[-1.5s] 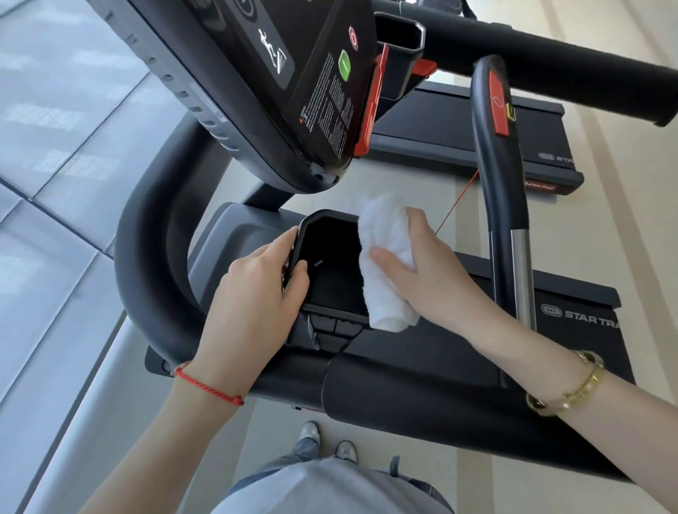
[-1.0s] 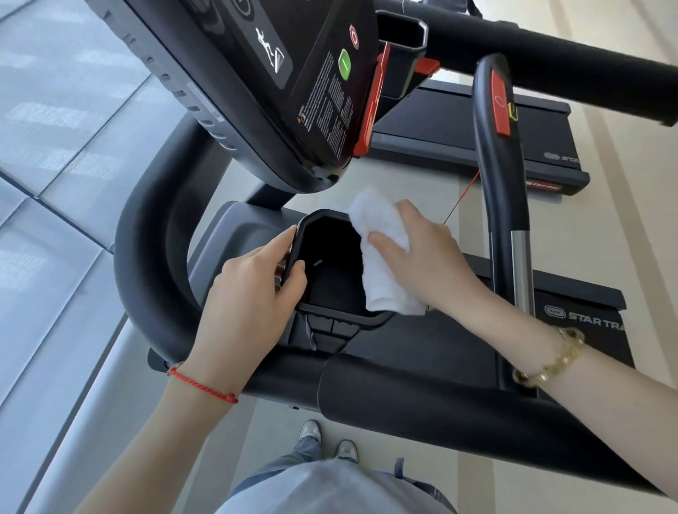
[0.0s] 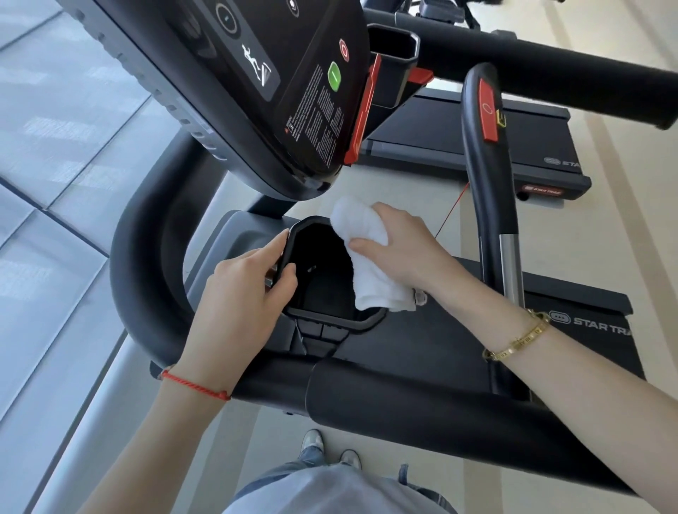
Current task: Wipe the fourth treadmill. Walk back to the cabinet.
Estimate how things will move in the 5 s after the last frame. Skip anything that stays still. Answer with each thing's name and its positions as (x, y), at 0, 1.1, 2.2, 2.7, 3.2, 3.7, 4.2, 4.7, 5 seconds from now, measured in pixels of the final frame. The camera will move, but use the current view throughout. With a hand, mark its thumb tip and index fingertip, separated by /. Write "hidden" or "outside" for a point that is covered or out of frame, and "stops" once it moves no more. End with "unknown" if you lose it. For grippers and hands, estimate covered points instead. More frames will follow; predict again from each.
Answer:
white towel: (373, 258) (477, 402) (503, 452) (605, 465) outside outside outside outside outside
left hand: (291, 264)/(299, 227) (317, 374)/(326, 336) (389, 388)/(397, 379) (509, 410)/(495, 408) outside/(657, 428) outside outside outside outside
right hand: (349, 236)/(365, 231) (456, 381)/(458, 356) (483, 414)/(477, 388) (595, 431)/(572, 408) outside outside outside outside outside

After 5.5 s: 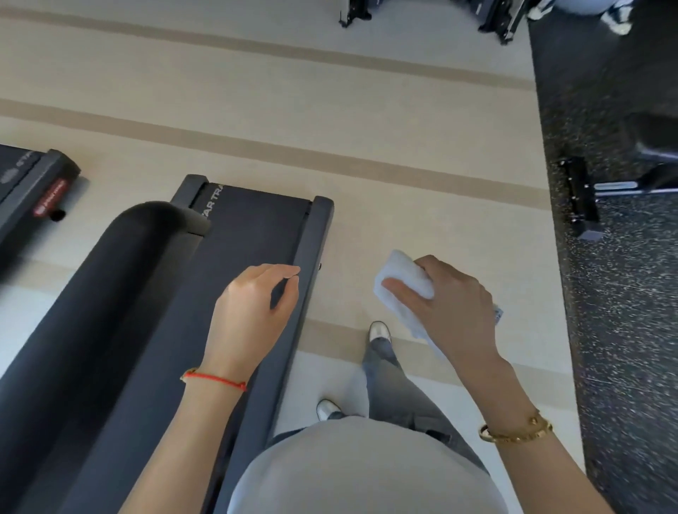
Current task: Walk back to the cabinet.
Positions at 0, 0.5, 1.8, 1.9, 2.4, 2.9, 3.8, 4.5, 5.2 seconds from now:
white towel: (414, 297) (460, 198) outside outside outside outside outside outside outside
left hand: (288, 283)/(295, 272) (353, 165)/(358, 160) outside outside outside outside outside outside outside
right hand: (402, 281)/(432, 296) (451, 183)/(472, 197) outside outside outside outside outside outside outside

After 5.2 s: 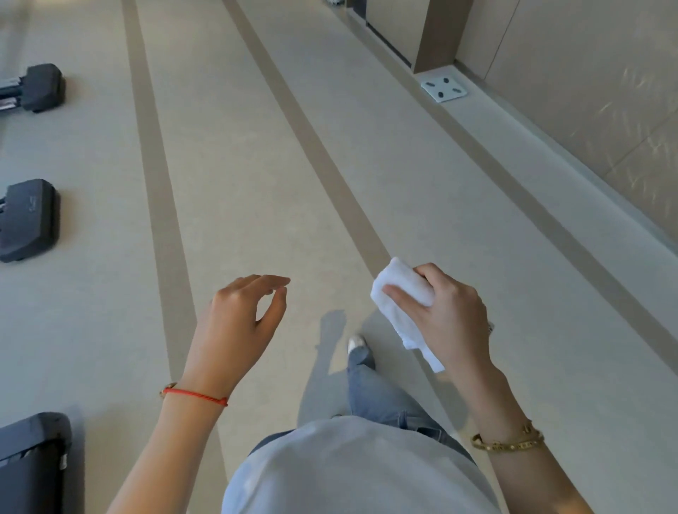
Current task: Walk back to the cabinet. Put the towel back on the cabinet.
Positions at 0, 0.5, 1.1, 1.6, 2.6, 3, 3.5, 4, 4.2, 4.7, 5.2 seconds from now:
white towel: (408, 307) (376, 119) (350, 32) outside outside outside outside outside outside outside outside
left hand: (279, 291)/(286, 282) (290, 110)/(296, 108) (288, 20)/(293, 20) outside outside outside outside outside outside outside outside
right hand: (391, 287)/(419, 296) (364, 103)/(382, 113) (340, 21)/(354, 29) outside outside outside outside outside outside outside outside

